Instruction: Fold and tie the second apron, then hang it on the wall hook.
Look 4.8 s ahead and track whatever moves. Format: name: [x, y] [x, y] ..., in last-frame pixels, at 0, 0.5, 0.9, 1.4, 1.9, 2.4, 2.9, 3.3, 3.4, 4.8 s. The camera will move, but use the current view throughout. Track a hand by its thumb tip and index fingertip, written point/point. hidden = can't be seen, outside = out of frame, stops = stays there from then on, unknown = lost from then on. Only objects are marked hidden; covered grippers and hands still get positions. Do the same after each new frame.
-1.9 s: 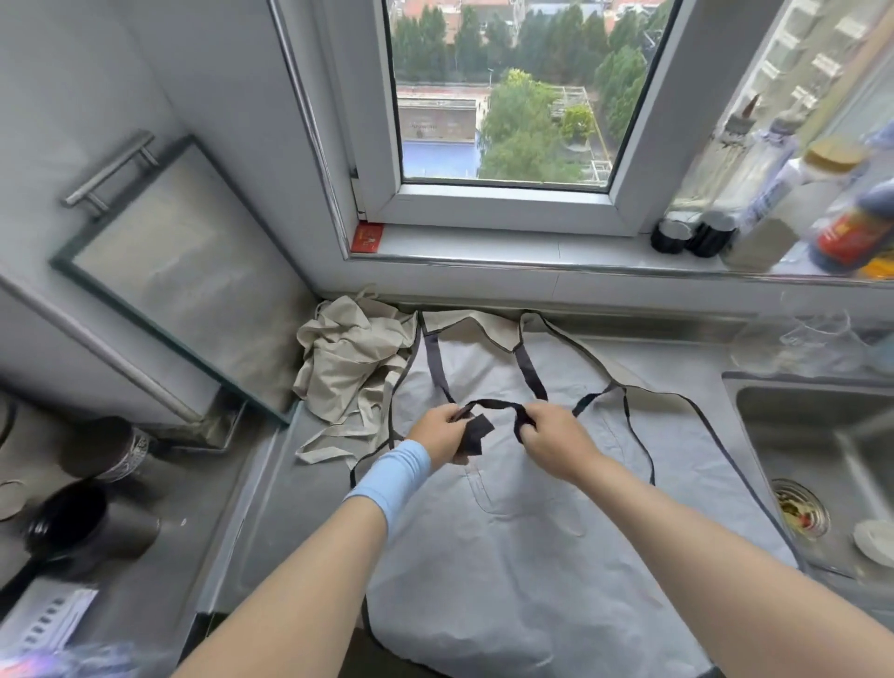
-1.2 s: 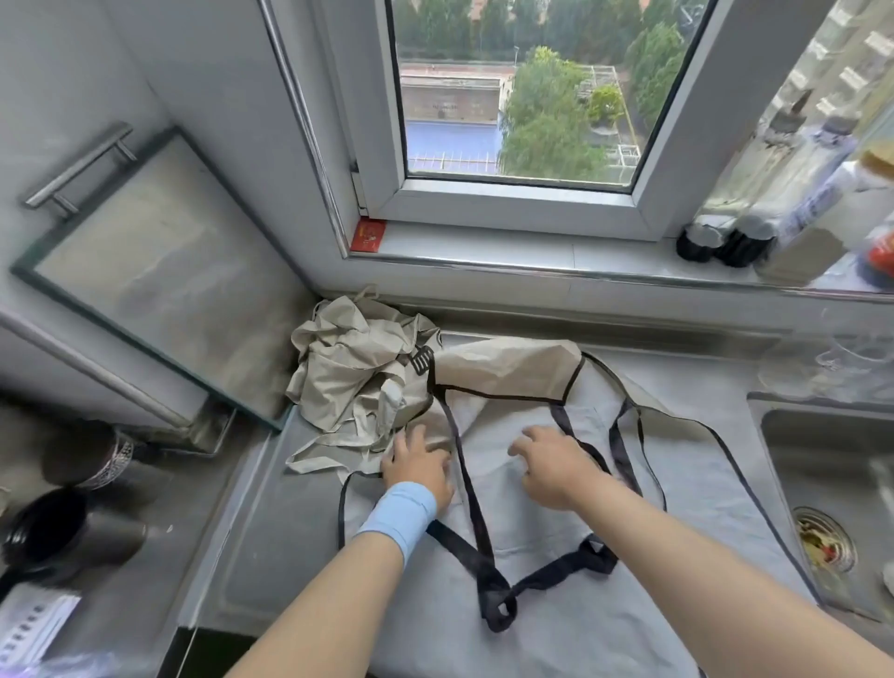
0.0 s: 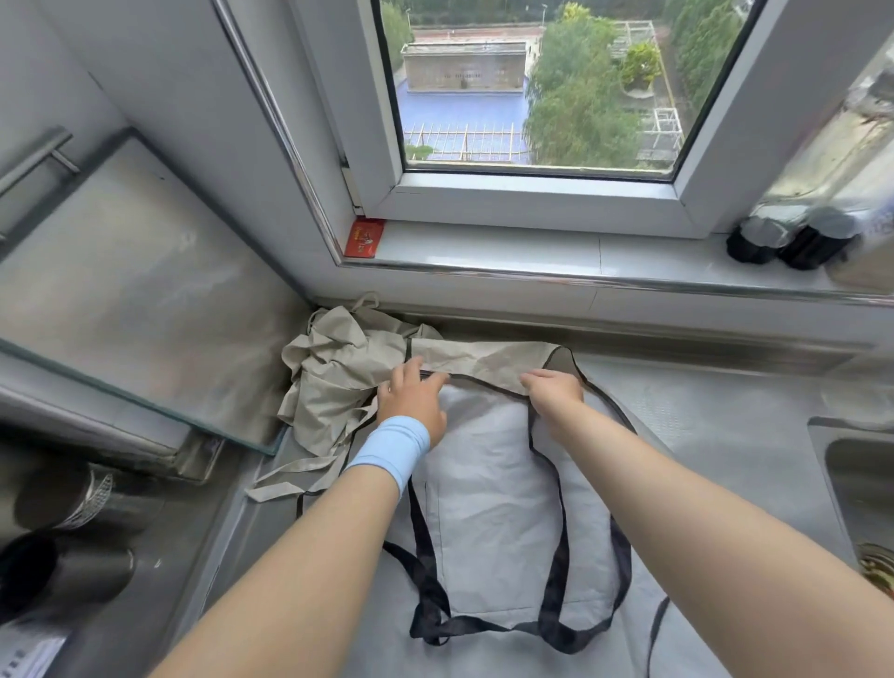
beige apron with black trim and straps: [503, 538] [519, 550] [512, 588] [538, 583] [513, 579] [505, 575] [513, 581] [514, 580] [513, 576] [543, 562]
left hand: [439, 408]/[443, 370] [436, 393]/[467, 362] [471, 543]/[492, 538] [512, 487]/[522, 429] [418, 447]/[428, 415] [397, 456]/[412, 425] [386, 437]/[393, 421] [386, 439]/[408, 436] [374, 432]/[402, 429] [500, 478]/[514, 422]
right hand: [521, 377]/[520, 373] [563, 418]/[549, 400] [610, 480]/[624, 479] [657, 444]/[639, 420] [474, 453]/[450, 422] [463, 450]/[451, 422] [500, 438]/[486, 411] [521, 433]/[516, 430] [515, 428]/[523, 436] [663, 436]/[647, 410]

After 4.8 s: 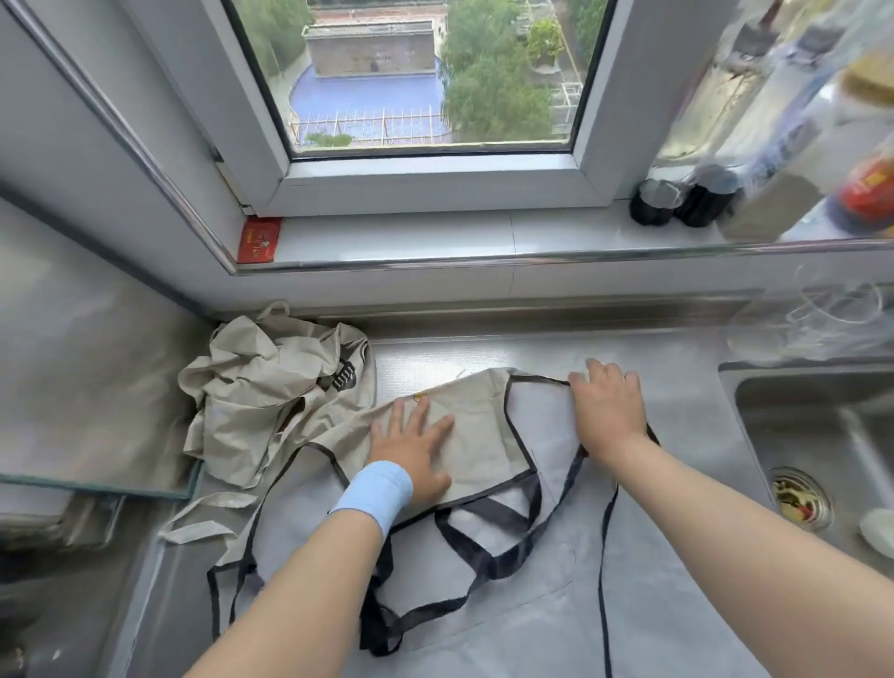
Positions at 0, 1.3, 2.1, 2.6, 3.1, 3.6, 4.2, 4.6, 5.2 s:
beige apron with black trim and straps: [496, 552] [519, 534] [506, 547] [506, 548] [505, 560] [506, 584] [582, 634] [644, 597] [618, 560]
left hand: [443, 475]/[451, 415] [505, 456]/[496, 404] [445, 540]/[424, 494] [406, 555]/[397, 505] [289, 643]/[267, 600] outside outside/[416, 603] outside/[581, 647] [501, 596]/[491, 564]
right hand: [595, 404]/[578, 381] [585, 356]/[576, 330] [485, 441]/[489, 405] [444, 536]/[443, 478] [429, 652]/[410, 585] outside/[398, 624] [448, 615]/[439, 631] [625, 631]/[625, 625] [568, 545]/[561, 538]

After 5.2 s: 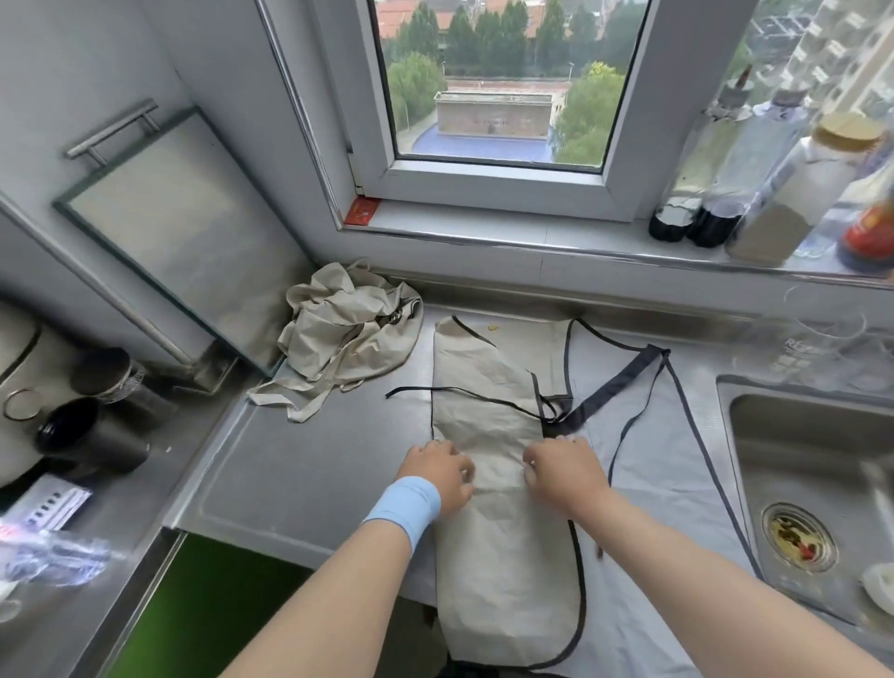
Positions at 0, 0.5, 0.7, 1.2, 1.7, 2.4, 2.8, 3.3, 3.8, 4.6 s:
beige apron with black trim and straps: [573, 482] [545, 438] [536, 429] [522, 415] [536, 422] [538, 425] [532, 420] [535, 427] [537, 440] [529, 455]
left hand: [471, 482]/[470, 466] [454, 372]/[450, 329] [453, 390]/[454, 346] [450, 368]/[449, 356] [471, 362]/[461, 353] [436, 278]/[435, 267] [475, 387]/[468, 344] [469, 387]/[453, 332] [467, 414]/[457, 380] [480, 454]/[478, 433]
right hand: [533, 460]/[531, 460] [465, 359]/[456, 325] [440, 316]/[457, 328] [453, 313]/[446, 303] [478, 370]/[494, 368] [521, 306]/[523, 322] [484, 264]/[483, 267] [485, 325]/[474, 302] [479, 401]/[488, 369] [560, 461]/[535, 429]

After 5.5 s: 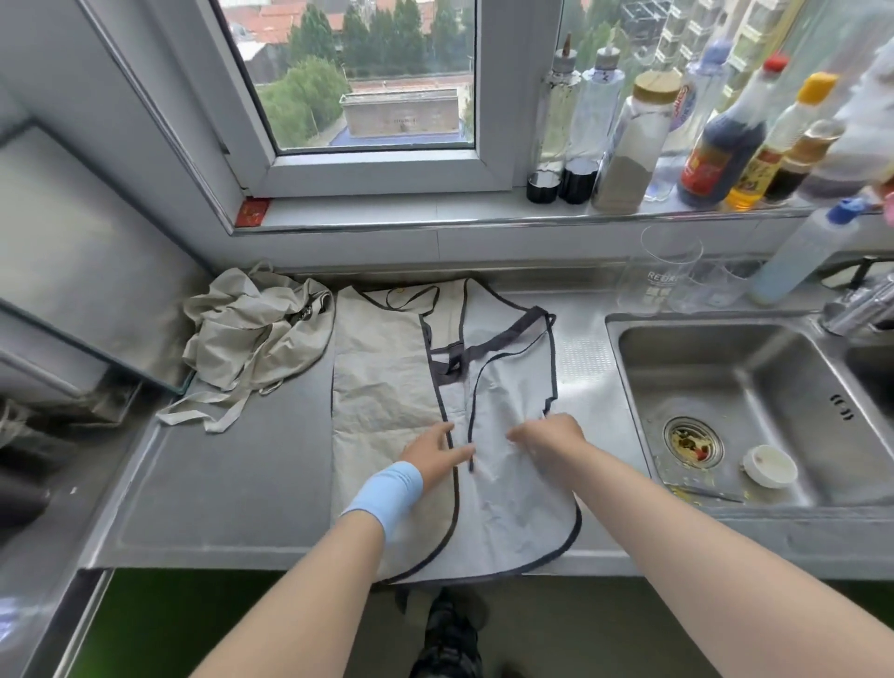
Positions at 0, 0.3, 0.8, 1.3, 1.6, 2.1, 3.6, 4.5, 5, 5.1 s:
beige apron with black trim and straps: [450, 426] [404, 432] [372, 436] [414, 444] [412, 429] [410, 409] [414, 400] [406, 401] stops
left hand: [478, 446]/[455, 425] [377, 337]/[412, 392] [307, 477]/[302, 473] [362, 453]/[346, 465] [368, 348]/[368, 334] [375, 331]/[377, 314] [421, 287]/[415, 277] [397, 370]/[395, 339] [378, 388]/[364, 346] [377, 382]/[363, 340]
right hand: [505, 435]/[524, 434] [385, 415]/[395, 420] [386, 451]/[376, 417] [439, 412]/[432, 404] [431, 350]/[411, 330] [399, 322]/[390, 321] [441, 309]/[440, 315] [417, 323]/[414, 296] [396, 352]/[401, 323] [395, 371]/[401, 340]

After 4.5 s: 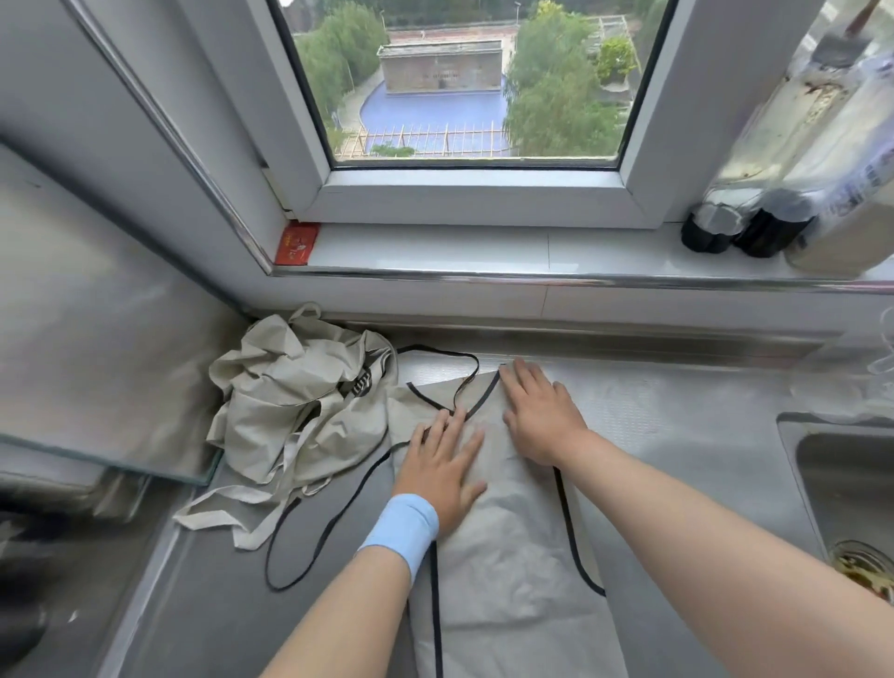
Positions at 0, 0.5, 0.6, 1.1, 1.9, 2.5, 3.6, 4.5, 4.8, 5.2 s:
beige apron with black trim and straps: [496, 524] [492, 536] [492, 528] [507, 555] [520, 631] outside [512, 566] [513, 583] [513, 579] [537, 616]
left hand: [483, 478]/[479, 427] [459, 506]/[440, 441] [456, 493]/[437, 428] [492, 595]/[470, 524] outside outside [480, 621]/[466, 545] outside/[484, 651] outside/[487, 650] outside/[470, 625]
right hand: [510, 407]/[504, 365] [485, 459]/[489, 408] [484, 487]/[489, 434] [506, 549]/[499, 493] outside outside [549, 605]/[537, 536] outside/[574, 664] outside/[595, 668] [593, 607]/[601, 599]

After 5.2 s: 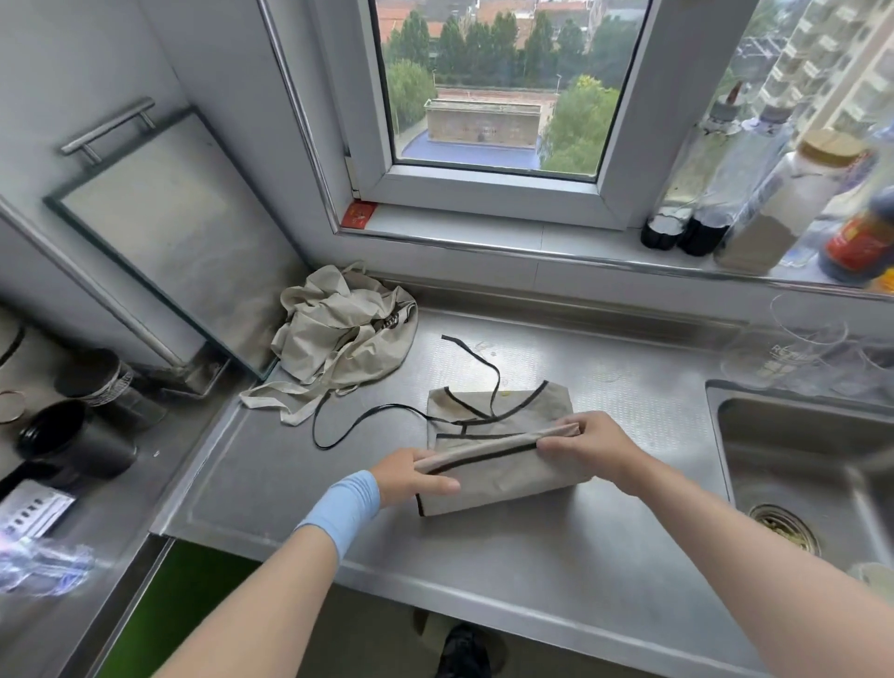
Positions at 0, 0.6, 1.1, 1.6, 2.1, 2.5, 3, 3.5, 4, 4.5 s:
beige apron with black trim and straps: [500, 454] [501, 429] [500, 435] [504, 437] [504, 430] [503, 427] [502, 422] [502, 419] [500, 410] [499, 406]
left hand: [458, 487]/[452, 470] [468, 412]/[461, 387] [493, 447]/[483, 414] [483, 440]/[489, 417] [470, 464]/[487, 461] [477, 480]/[466, 459] [456, 442]/[465, 434] [461, 473]/[458, 459] [454, 445]/[462, 431] [457, 426]/[457, 424]
right hand: [538, 449]/[545, 449] [555, 404]/[568, 410] [514, 422]/[520, 389] [520, 419]/[538, 391] [539, 448]/[532, 443] [544, 461]/[558, 469] [555, 442]/[548, 439] [539, 451]/[550, 450] [549, 419]/[542, 421] [551, 429]/[538, 425]

